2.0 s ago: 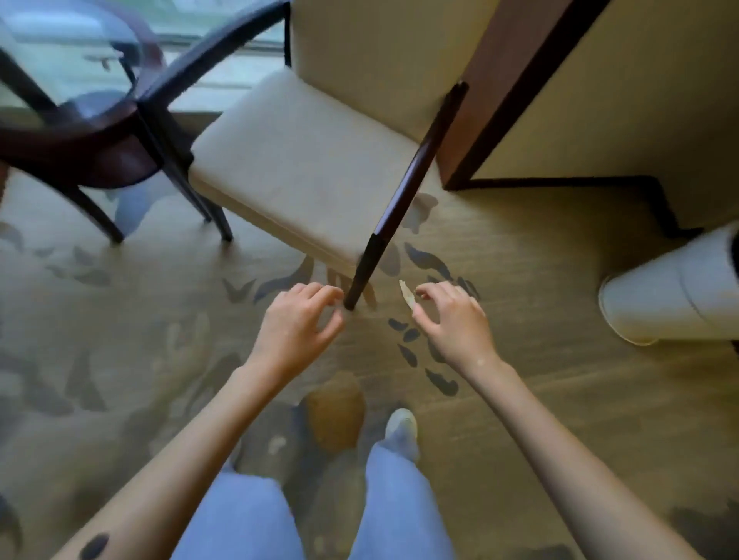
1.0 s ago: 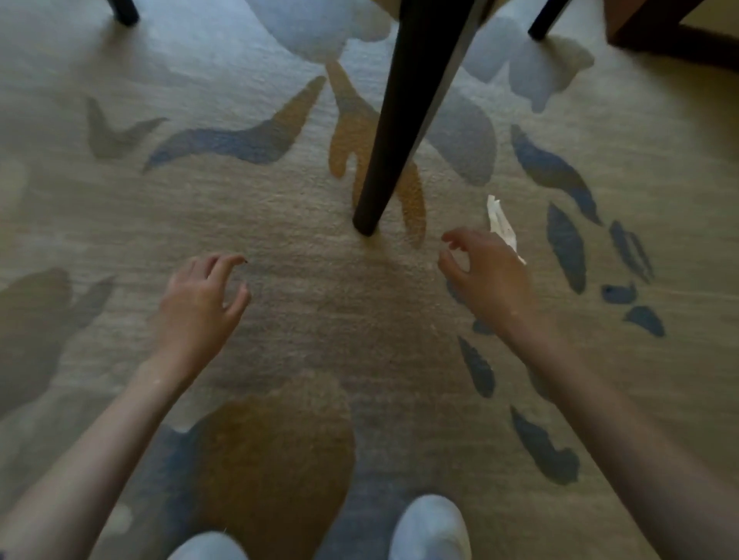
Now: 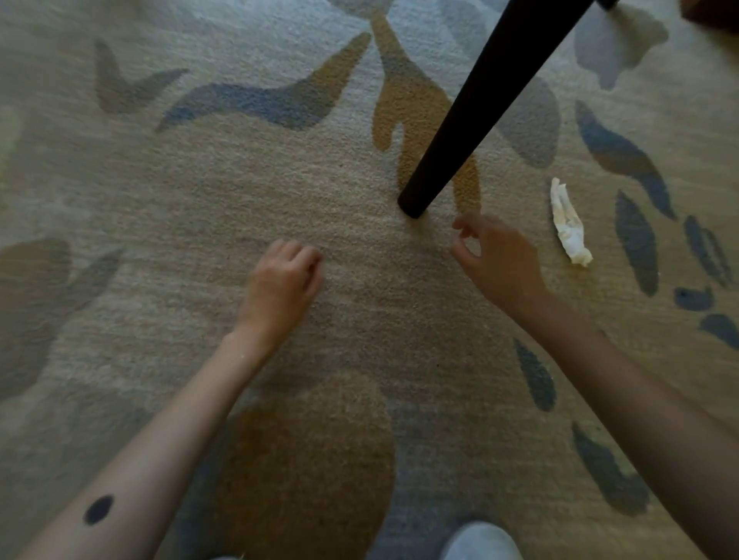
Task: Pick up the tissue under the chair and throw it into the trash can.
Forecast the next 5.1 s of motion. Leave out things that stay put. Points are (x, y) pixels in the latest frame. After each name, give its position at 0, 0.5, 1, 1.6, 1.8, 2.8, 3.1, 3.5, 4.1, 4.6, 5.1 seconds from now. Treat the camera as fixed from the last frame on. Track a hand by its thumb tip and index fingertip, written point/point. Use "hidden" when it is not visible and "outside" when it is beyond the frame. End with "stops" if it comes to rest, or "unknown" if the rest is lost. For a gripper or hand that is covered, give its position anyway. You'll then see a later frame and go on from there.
long crumpled white tissue: (569, 223) (570, 213) (534, 218) hidden hidden hidden hidden hidden hidden hidden hidden
left hand: (318, 262)/(315, 266) (440, 240)/(434, 245) (461, 242)/(456, 247) unknown
right hand: (453, 231)/(455, 224) (529, 236)/(543, 212) (550, 238)/(542, 233) unknown

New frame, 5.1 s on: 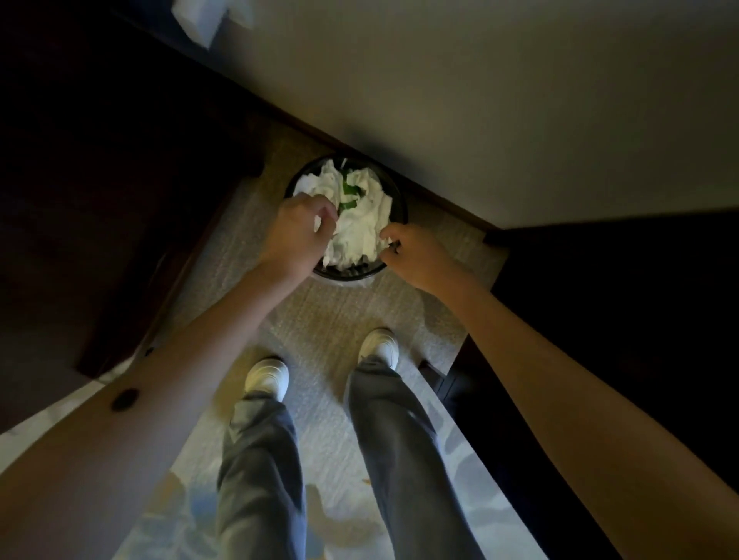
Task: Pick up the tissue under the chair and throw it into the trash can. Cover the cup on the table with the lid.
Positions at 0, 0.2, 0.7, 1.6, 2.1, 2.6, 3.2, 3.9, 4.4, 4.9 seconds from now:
left hand: (328, 212)/(334, 215) (337, 192)/(344, 188) unknown
right hand: (384, 248)/(382, 232) (385, 234)/(385, 213) unknown

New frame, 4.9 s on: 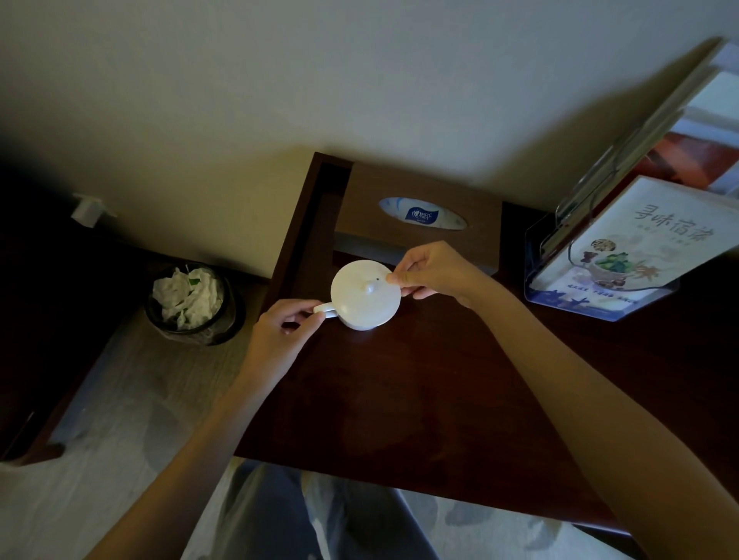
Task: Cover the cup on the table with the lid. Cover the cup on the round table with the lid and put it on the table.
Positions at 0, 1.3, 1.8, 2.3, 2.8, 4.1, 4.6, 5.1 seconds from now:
white cup with handle: (361, 309) (385, 321) (385, 321) hidden hidden hidden hidden hidden
white cup lid with knob: (366, 292) (395, 304) (395, 304) hidden hidden hidden hidden hidden
left hand: (322, 314)/(325, 302) (364, 299)/(367, 292) (732, 517)/outside outside outside outside outside outside
right hand: (387, 279)/(391, 277) (439, 308)/(439, 287) outside outside outside outside outside outside

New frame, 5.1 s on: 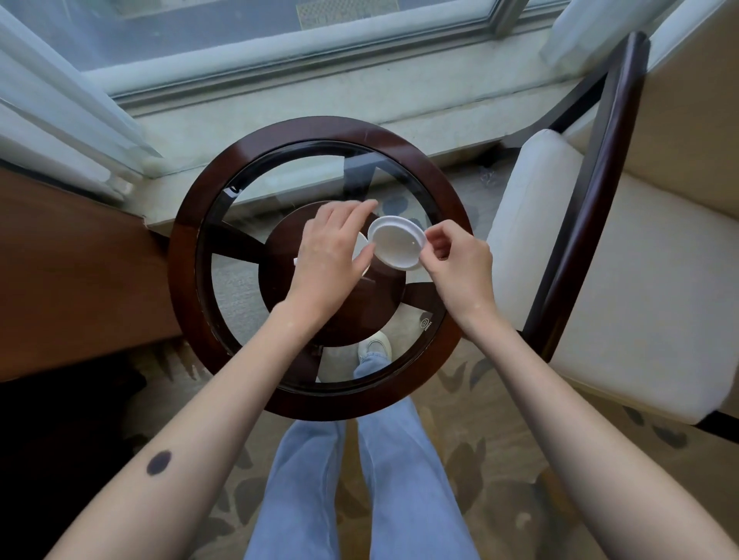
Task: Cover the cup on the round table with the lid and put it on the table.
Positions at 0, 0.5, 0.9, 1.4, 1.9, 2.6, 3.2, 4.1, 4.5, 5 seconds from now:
white cup with handle: (359, 254) (359, 254) (359, 254) (359, 254) (347, 262) (313, 257) outside hidden hidden outside
white cup lid with knob: (396, 242) (374, 242) (344, 258) (347, 238) (338, 257) (295, 256) outside hidden hidden hidden
left hand: (371, 243)/(373, 205) (350, 229)/(349, 228) (324, 241)/(320, 242) (308, 269)/(296, 232) (313, 266)/(311, 275) (272, 274)/(277, 284) outside unknown
right hand: (424, 241)/(423, 238) (412, 232)/(403, 224) (342, 219)/(343, 239) (357, 234)/(360, 233) (342, 258)/(346, 251) (297, 253)/(300, 246) outside unknown

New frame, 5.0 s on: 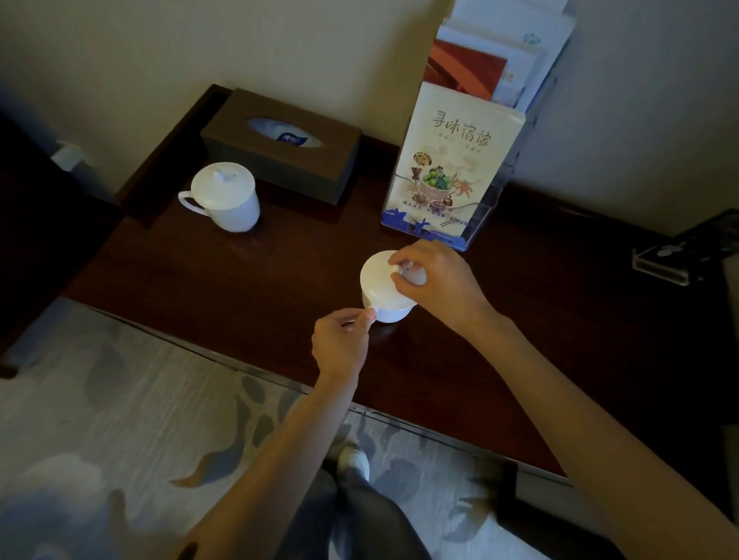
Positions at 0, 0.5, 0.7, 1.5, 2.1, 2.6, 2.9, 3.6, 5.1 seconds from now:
white cup with handle: (230, 206) (230, 206) (230, 206) (230, 206) (231, 207) (263, 231) (317, 258) (333, 275) (538, 244)
white cup lid with knob: (223, 185) (223, 185) (223, 185) (223, 185) (234, 191) (265, 214) (320, 242) (338, 257) (540, 225)
white cup with handle: (390, 297) (385, 287) (385, 287) (376, 282) (376, 282) (376, 282) (376, 282) (383, 292) (612, 271)
white cup lid with knob: (393, 278) (387, 270) (387, 271) (374, 264) (374, 264) (374, 264) (374, 264) (390, 274) (636, 253)
left hand: (371, 307)/(369, 312) (369, 302)/(368, 306) (373, 305)/(374, 310) (197, 208)/(205, 202) (186, 194)/(191, 191) (241, 234)/(250, 242) (293, 261)/(299, 270) (316, 281)/(319, 287) (538, 251)/(545, 255)
right hand: (396, 276)/(391, 261) (392, 271)/(389, 259) (393, 273)/(391, 261) (353, 258)/(354, 243) (258, 219)/(255, 213) (304, 233)/(298, 227) (350, 270)/(346, 263) (365, 309)/(362, 310) (609, 288)/(596, 294)

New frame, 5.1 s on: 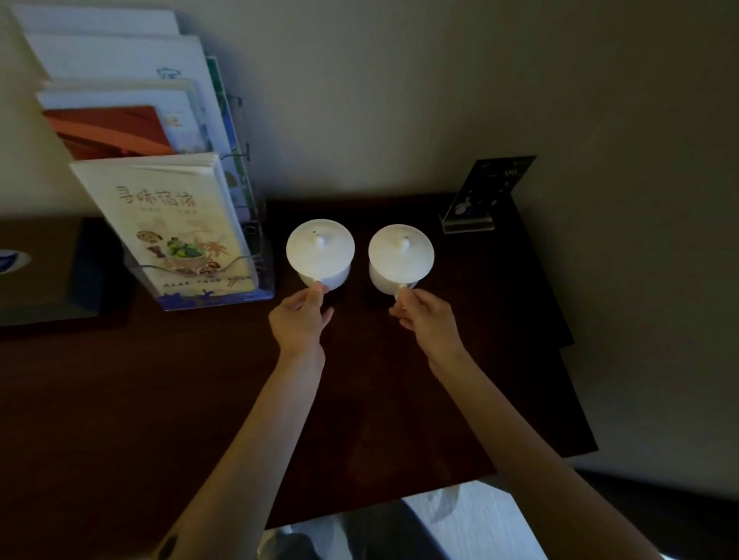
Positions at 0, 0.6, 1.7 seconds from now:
white cup with handle: (323, 270) (316, 245) (315, 238)
white cup lid with knob: (320, 247) (312, 225) (311, 220)
white cup with handle: (396, 271) (374, 240) (368, 232)
white cup lid with knob: (401, 252) (376, 219) (371, 211)
left hand: (321, 282)/(326, 285) (317, 256)/(321, 258) (318, 249)/(316, 254)
right hand: (403, 288)/(392, 300) (380, 253)/(373, 266) (374, 246)/(366, 257)

